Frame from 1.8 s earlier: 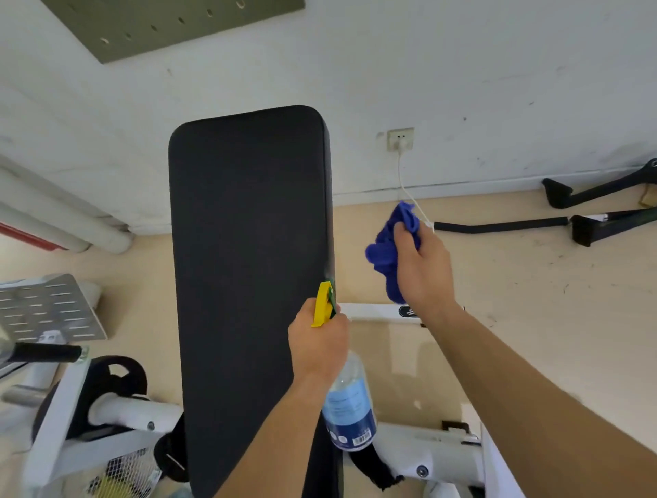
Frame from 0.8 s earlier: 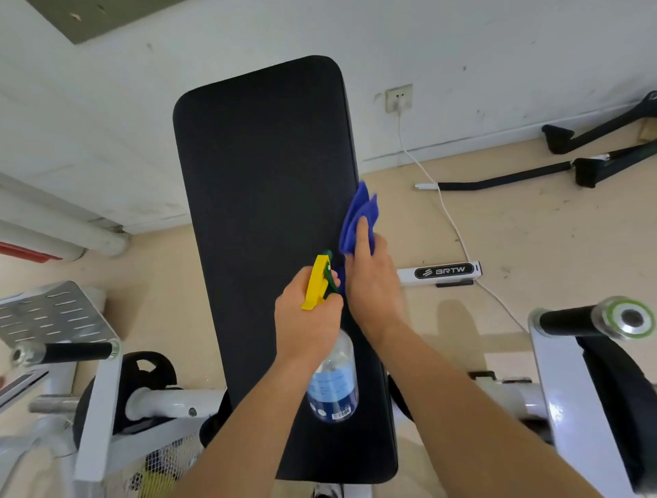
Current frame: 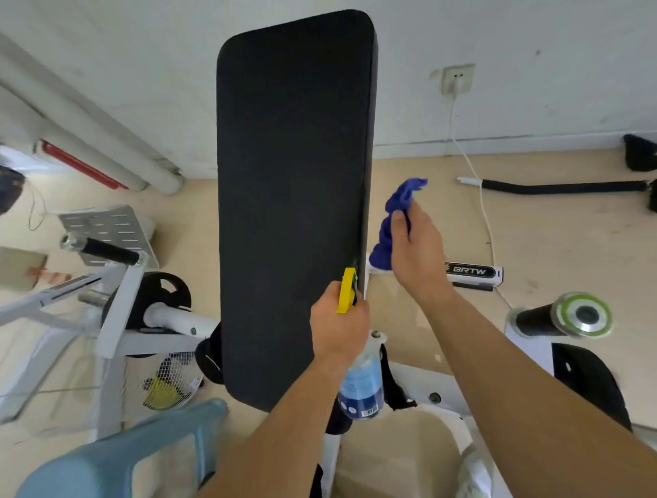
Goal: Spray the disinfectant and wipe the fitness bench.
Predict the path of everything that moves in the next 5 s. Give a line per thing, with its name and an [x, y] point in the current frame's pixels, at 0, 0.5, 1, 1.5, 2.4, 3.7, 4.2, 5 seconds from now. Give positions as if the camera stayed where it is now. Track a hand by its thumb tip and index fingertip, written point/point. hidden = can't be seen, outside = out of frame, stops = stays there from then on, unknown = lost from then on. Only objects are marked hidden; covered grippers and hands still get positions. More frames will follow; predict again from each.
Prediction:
spray bottle with yellow trigger: [358, 361] [312, 337] [292, 360] [334, 415] [293, 371] [293, 452] [288, 435] outside
blue towel: [394, 222] [359, 316] [352, 282] [417, 297] [360, 261] [357, 352] [353, 335] [397, 370]
left hand: [356, 296]/[357, 306] [319, 288]/[329, 274] [314, 308]/[320, 303] [347, 349]/[346, 354] [310, 321]/[315, 314] [304, 397]/[307, 388] [306, 380]/[308, 374] [338, 459]/[339, 463]
right hand: [401, 214]/[391, 216] [351, 329]/[367, 306] [335, 313]/[350, 289] [419, 296]/[420, 285] [349, 270]/[379, 254] [340, 371]/[366, 352] [340, 344]/[370, 332] [400, 365]/[399, 363]

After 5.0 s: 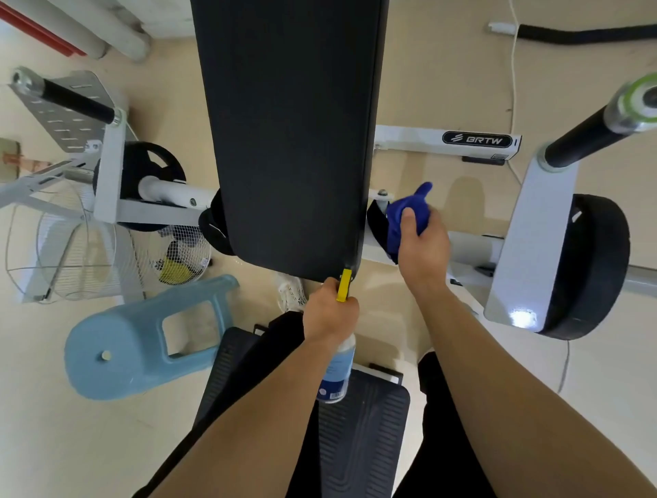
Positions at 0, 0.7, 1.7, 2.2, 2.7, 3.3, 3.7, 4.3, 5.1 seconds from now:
spray bottle with yellow trigger: [339, 354] [280, 281] [368, 229] [407, 225] [410, 201] [436, 188] [440, 174] [440, 168] [445, 169]
blue towel: [407, 216] [337, 284] [500, 209] [606, 205] [566, 135] [558, 154] [575, 144] [613, 99] [569, 121]
left hand: [345, 298]/[345, 300] [293, 240]/[298, 235] [405, 202]/[423, 194] [462, 192]/[449, 197] [444, 176]/[449, 176] [475, 160]/[488, 157] [477, 146]/[490, 145] [481, 135]/[490, 132] [483, 135]/[502, 125]
right hand: [410, 209]/[409, 209] [354, 269]/[351, 279] [533, 201]/[519, 204] [584, 217]/outside [556, 121]/[607, 104] [546, 142]/[571, 158] [565, 115]/[616, 135] outside/[614, 95] [566, 69]/[581, 117]

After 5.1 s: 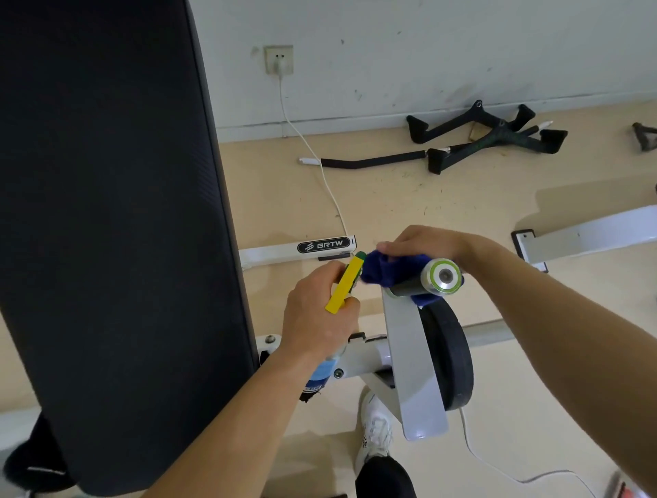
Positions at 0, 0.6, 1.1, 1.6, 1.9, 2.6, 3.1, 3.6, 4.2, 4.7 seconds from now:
spray bottle with yellow trigger: [328, 334] [322, 339] [319, 349] [292, 352] [293, 347] [296, 354] [194, 388] outside outside outside
blue towel: [396, 271] [413, 275] [406, 308] [395, 255] [400, 274] [394, 289] [260, 275] outside outside outside
left hand: [346, 297]/[358, 290] [339, 294]/[351, 289] [336, 299]/[348, 294] [316, 306]/[328, 300] [316, 299]/[330, 295] [318, 306]/[331, 303] [214, 324]/[220, 313] outside outside outside
right hand: [379, 238]/[401, 266] [389, 278]/[396, 275] [411, 309]/[416, 294] [395, 267]/[396, 255] [385, 271]/[379, 275] [389, 302]/[397, 301] [262, 298]/[267, 268] outside outside outside

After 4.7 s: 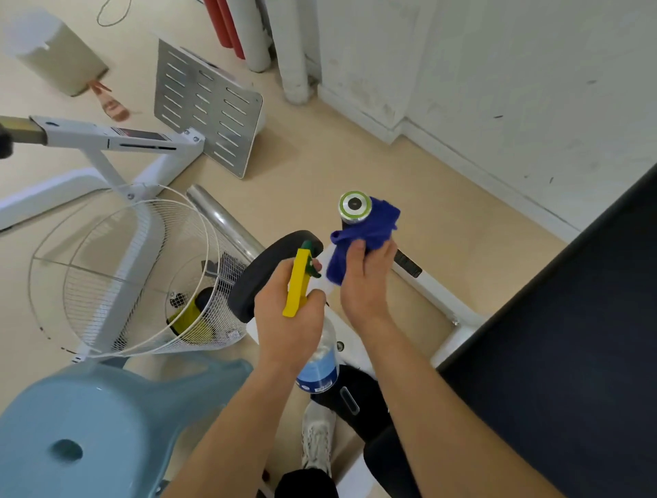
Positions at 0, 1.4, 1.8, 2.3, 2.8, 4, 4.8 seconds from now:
spray bottle with yellow trigger: [314, 334] [275, 287] [268, 262] [251, 273] [268, 273] [226, 266] [247, 261]
blue towel: [363, 236] [370, 225] [365, 232] [341, 221] [400, 219] [334, 233] [347, 198]
left hand: [313, 296]/[322, 269] [289, 253]/[310, 226] [291, 230]/[311, 211] [278, 252]/[297, 246] [294, 260]/[291, 256] [249, 236]/[265, 230] [268, 234]/[282, 226]
right hand: [355, 235]/[360, 213] [382, 190]/[351, 196] [324, 194]/[337, 224] [312, 219]/[339, 216] [417, 192]/[407, 194] [329, 238]/[340, 233] [357, 166]/[338, 187]

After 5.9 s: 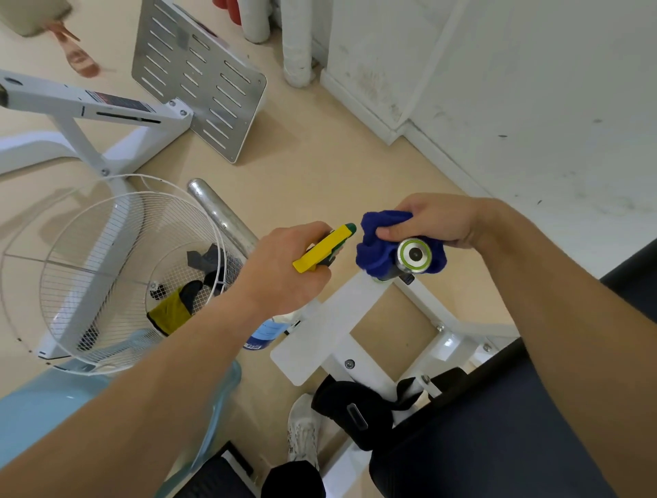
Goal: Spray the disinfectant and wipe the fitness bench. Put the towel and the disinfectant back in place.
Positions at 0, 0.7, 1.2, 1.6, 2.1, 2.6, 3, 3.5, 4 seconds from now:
spray bottle with yellow trigger: [289, 293] [319, 338] [372, 455] outside outside outside outside outside outside
blue towel: [390, 246] [377, 266] [389, 286] [362, 313] [271, 301] [208, 242] [206, 269] stops
left hand: [317, 264]/[330, 257] [344, 305]/[359, 290] [400, 408]/[415, 388] [364, 494]/[372, 464] outside outside outside outside outside
right hand: [370, 234]/[385, 247] [399, 249]/[385, 253] [450, 320]/[434, 329] [421, 426]/[407, 416] [167, 446]/[188, 438] [3, 277]/[39, 265] outside outside outside

